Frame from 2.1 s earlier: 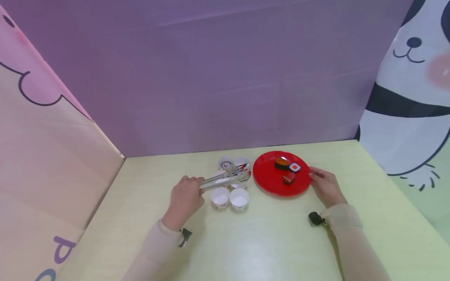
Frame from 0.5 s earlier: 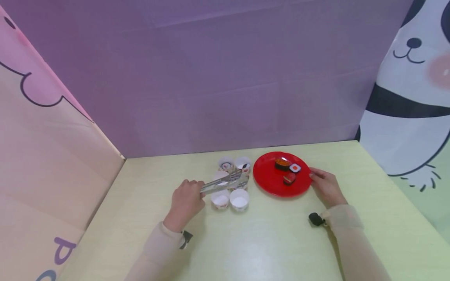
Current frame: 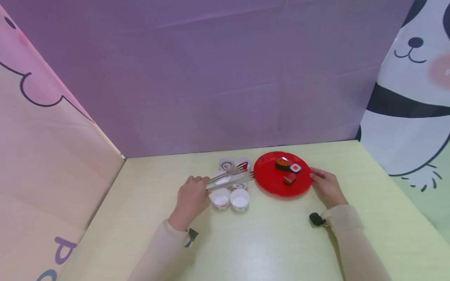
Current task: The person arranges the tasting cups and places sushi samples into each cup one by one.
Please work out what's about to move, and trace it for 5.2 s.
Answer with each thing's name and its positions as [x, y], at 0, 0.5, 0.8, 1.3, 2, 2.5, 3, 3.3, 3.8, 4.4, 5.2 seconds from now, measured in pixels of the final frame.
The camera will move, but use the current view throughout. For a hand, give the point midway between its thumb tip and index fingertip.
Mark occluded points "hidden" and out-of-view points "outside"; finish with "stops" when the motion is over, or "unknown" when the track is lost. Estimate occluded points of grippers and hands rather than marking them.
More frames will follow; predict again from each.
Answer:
metal tongs: [229, 179] [245, 181] [256, 183] [268, 185] [275, 184] [273, 184] [268, 185] [266, 185] [258, 180] [240, 177] [224, 174]
red-topped sushi piece: [290, 179] [290, 179] [290, 179] [290, 179] [290, 179] [290, 177] [287, 181] [286, 182] [280, 179] [264, 173] [247, 169]
left hand: [210, 188] [230, 189] [240, 190] [251, 193] [259, 197] [255, 195] [251, 191] [250, 190] [243, 185] [227, 183] [208, 182]

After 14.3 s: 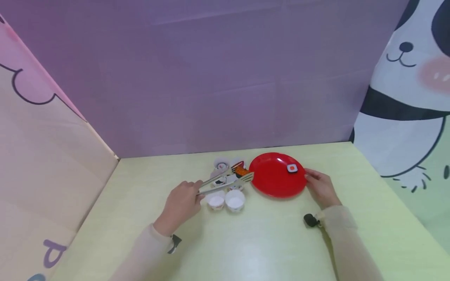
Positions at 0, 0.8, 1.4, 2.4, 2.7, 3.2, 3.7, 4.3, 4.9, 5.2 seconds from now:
metal tongs: [221, 182] [212, 196] [212, 200] [209, 200] [209, 200] [209, 201] [209, 199] [222, 189] [238, 181] [249, 180]
orange roe sushi piece: [242, 173] [236, 187] [235, 192] [233, 192] [233, 192] [233, 196] [233, 202] stops
left hand: [204, 190] [194, 201] [193, 204] [191, 206] [191, 206] [191, 208] [191, 207] [205, 198] [223, 188] [233, 188]

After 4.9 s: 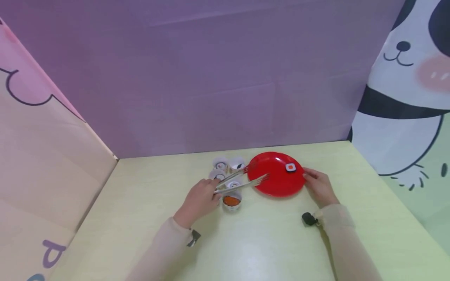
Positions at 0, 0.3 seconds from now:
metal tongs: [237, 180] [247, 180]
left hand: [222, 188] [232, 188]

